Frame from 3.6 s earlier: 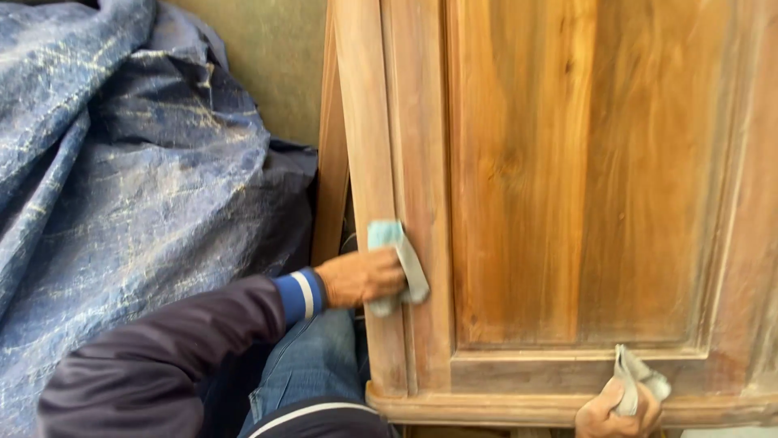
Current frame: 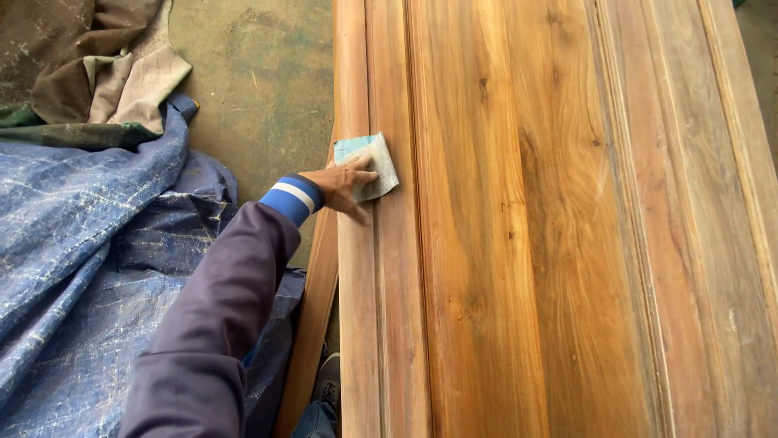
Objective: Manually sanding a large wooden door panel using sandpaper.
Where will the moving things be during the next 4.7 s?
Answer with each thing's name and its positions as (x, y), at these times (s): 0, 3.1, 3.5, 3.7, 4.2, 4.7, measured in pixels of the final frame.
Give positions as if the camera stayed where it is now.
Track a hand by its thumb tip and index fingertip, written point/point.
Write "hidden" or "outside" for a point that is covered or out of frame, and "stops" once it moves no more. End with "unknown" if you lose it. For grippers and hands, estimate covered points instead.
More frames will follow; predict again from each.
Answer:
folded gray and light blue sandpaper: (368, 167) (392, 261) (393, 212) (394, 250) (398, 395) outside
left hand: (355, 205)/(379, 172) (375, 276)/(380, 266) (377, 228)/(383, 218) (376, 262)/(383, 251) (380, 405)/(387, 392) outside

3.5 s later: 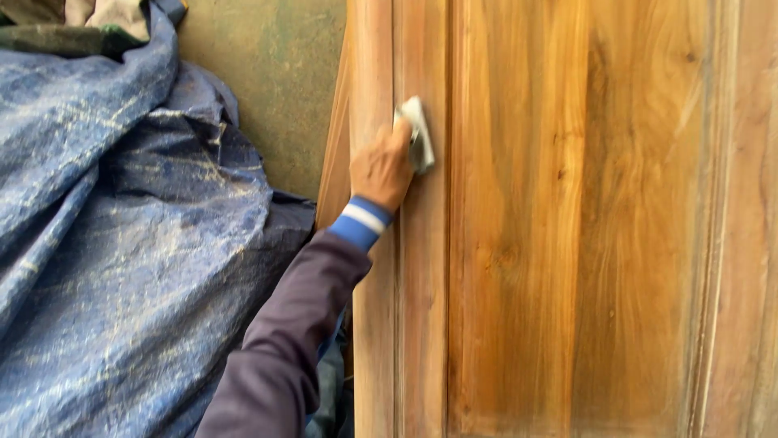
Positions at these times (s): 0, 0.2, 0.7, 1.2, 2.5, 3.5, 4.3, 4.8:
folded gray and light blue sandpaper: (415, 136) (414, 183) (412, 337) outside (405, 407) outside outside (378, 413)
left hand: (394, 155)/(402, 143) (392, 196)/(401, 184) (392, 345)/(400, 334) outside (380, 405)/(382, 399) outside outside (378, 427)/(380, 402)

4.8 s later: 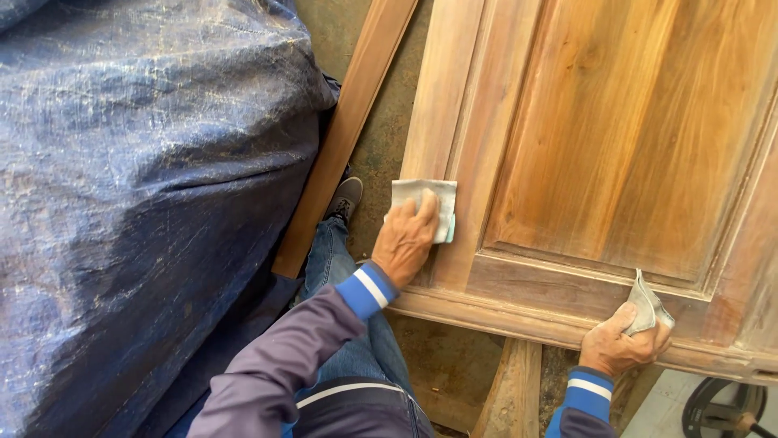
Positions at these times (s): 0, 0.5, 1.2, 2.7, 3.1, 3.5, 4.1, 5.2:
folded gray and light blue sandpaper: (424, 209) (426, 214) (428, 225) (434, 180) (414, 255) (389, 275) (370, 262) (367, 260)
left hand: (421, 223)/(429, 198) (417, 224)/(428, 218) (424, 233)/(426, 227) (422, 197)/(430, 188) (393, 266)/(409, 255) (376, 287)/(389, 280) (368, 276)/(377, 268) (361, 280)/(373, 268)
right hand: (629, 309)/(635, 297) (625, 308)/(635, 300) (630, 310)/(634, 295) (625, 309)/(630, 299) (624, 312)/(628, 303) (629, 311)/(642, 314) (625, 306)/(635, 310) (624, 307)/(632, 301)

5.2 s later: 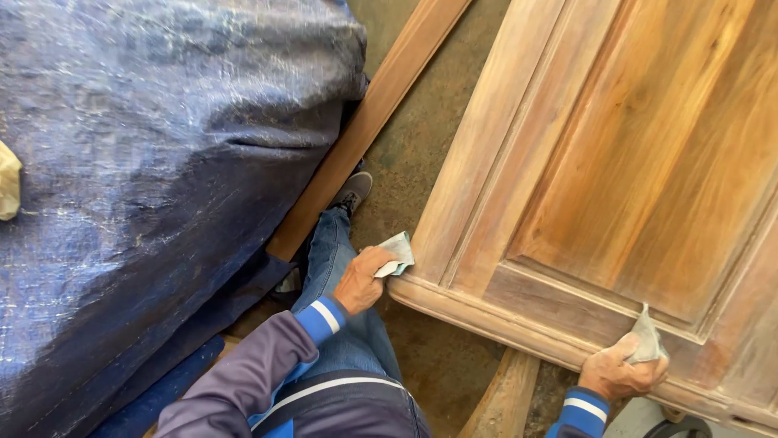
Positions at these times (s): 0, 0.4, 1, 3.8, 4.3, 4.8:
folded gray and light blue sandpaper: (393, 255) (442, 291) (416, 280) outside outside (474, 116)
folded gray sandpaper: (646, 337) (646, 344) (649, 344) hidden hidden (517, 204)
left hand: (383, 274)/(398, 264) (418, 306)/(435, 296) (400, 295)/(414, 279) (552, 8)/outside outside (480, 138)/(486, 93)

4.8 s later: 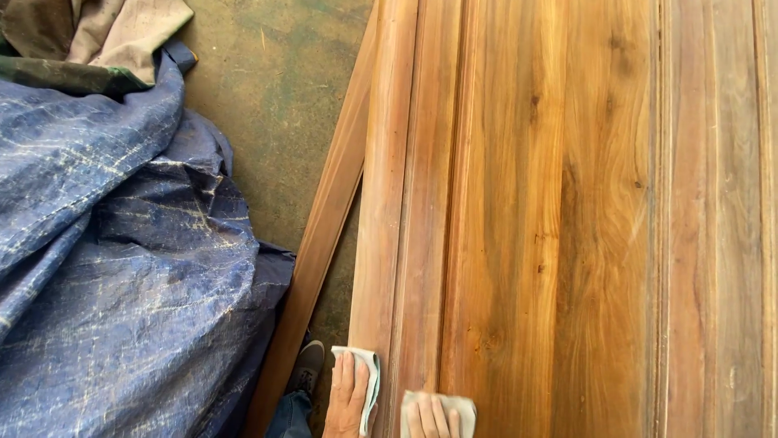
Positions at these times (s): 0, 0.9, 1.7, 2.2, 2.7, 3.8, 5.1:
folded gray and light blue sandpaper: (357, 382) (389, 273) (366, 265) (368, 265) (367, 264) (367, 262) (365, 252)
folded gray sandpaper: (439, 417) (444, 289) (418, 196) (428, 187) (430, 153) (388, 295) (414, 221)
left hand: (371, 397)/(362, 360) (401, 298)/(398, 254) (371, 277)/(360, 248) (372, 279)/(361, 249) (372, 280)/(359, 249) (386, 285)/(367, 247) (377, 275)/(364, 238)
right hand: (415, 408)/(415, 392) (424, 300)/(421, 268) (427, 225)/(412, 225) (422, 230)/(417, 233) (423, 202)/(413, 200) (375, 317)/(397, 290) (403, 249)/(408, 261)

